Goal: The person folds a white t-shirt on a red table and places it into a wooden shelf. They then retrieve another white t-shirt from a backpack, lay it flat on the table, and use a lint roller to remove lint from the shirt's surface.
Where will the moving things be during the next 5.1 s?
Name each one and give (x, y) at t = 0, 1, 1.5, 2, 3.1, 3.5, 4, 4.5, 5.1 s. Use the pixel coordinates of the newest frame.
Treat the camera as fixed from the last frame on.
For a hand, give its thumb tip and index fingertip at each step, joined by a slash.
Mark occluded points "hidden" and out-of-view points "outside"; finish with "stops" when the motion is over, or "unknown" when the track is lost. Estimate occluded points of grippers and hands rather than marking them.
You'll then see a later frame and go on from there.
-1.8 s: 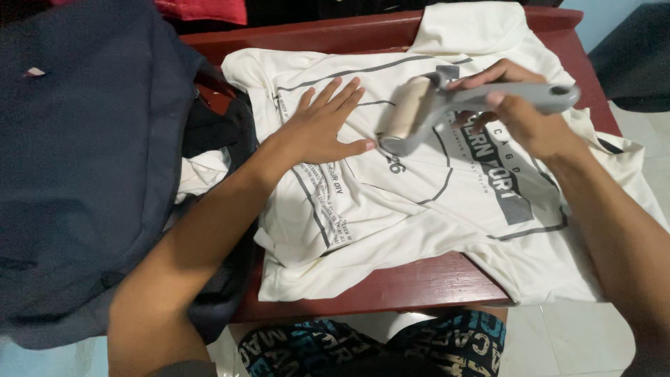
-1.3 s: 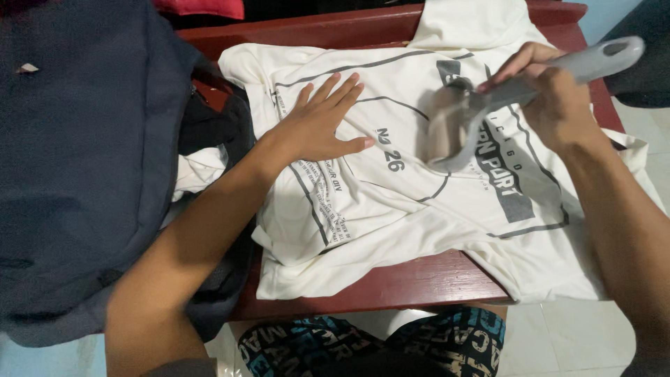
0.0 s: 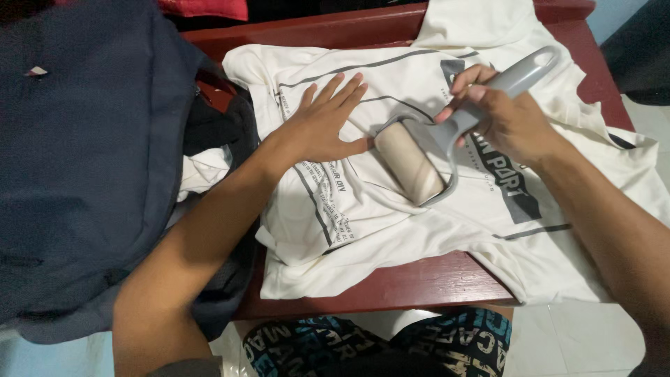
gray lint roller: (438, 141) (433, 137) (532, 70) (455, 111) (529, 59) (455, 70) (476, 54) (471, 67) (491, 78)
left hand: (370, 147)/(362, 85) (361, 147)/(364, 84) (370, 146)/(361, 86) (369, 147)/(362, 86) (367, 151)/(360, 84) (369, 155)/(357, 84) (366, 155)/(353, 82) (363, 154)/(344, 79) (362, 152)/(341, 77)
right hand: (477, 87)/(464, 93) (453, 111)/(509, 37) (582, 50)/(617, 16) (480, 83)/(543, 18) (577, 39)/(620, 0) (516, 51)/(556, 19) (548, 35)/(569, 7) (551, 58)/(586, 22) (583, 47)/(569, 50)

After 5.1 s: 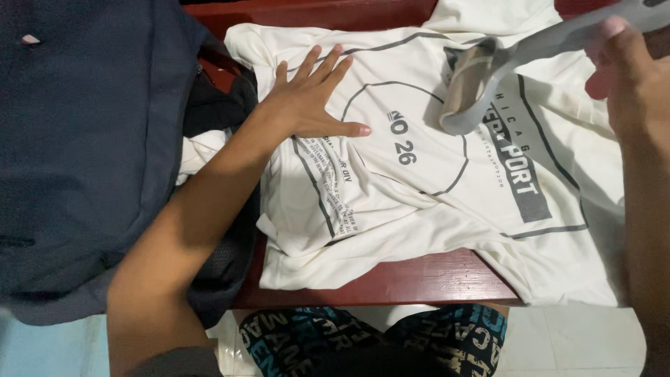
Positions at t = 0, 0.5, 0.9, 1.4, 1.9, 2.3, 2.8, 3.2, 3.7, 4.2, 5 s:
gray lint roller: (502, 65) (407, 63) (495, 86) (400, 73) (523, 52) (475, 70) (530, 50) (471, 82) (534, 69) (537, 70) (566, 64)
right hand: (604, 33)/(589, 37) (466, 101)/(485, 80) (585, 51)/(609, 36) (460, 113)/(480, 88) outside/(600, 17) (529, 46)/(579, 3) (626, 11)/(616, 14) (549, 30)/(569, 3) outside (607, 4)/outside (601, 2)/outside

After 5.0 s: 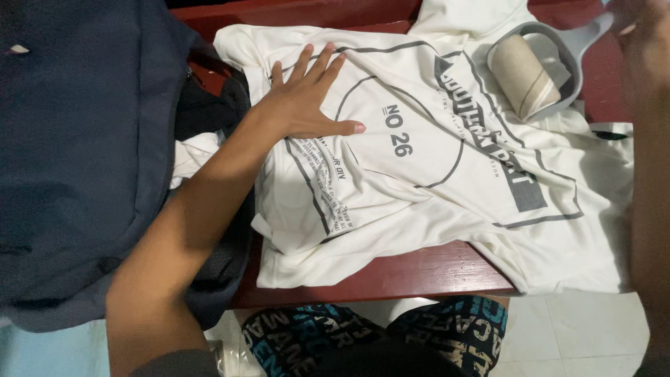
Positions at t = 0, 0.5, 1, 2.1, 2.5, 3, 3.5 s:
gray lint roller: (553, 58) (509, 74) (481, 102) (550, 67) (502, 131) (510, 126) (520, 116)
left hand: (357, 136)/(338, 57) (358, 135)/(338, 56) (356, 135)/(338, 57) (362, 134)/(344, 59) (388, 168)/(395, 94) (378, 188)/(398, 91) (375, 192)/(400, 88)
right hand: outside (568, 23)/outside (524, 47)/outside (631, 5)/(609, 22) (521, 64)/(545, 0) (520, 56)/(537, 4) (539, 38)/(548, 25)

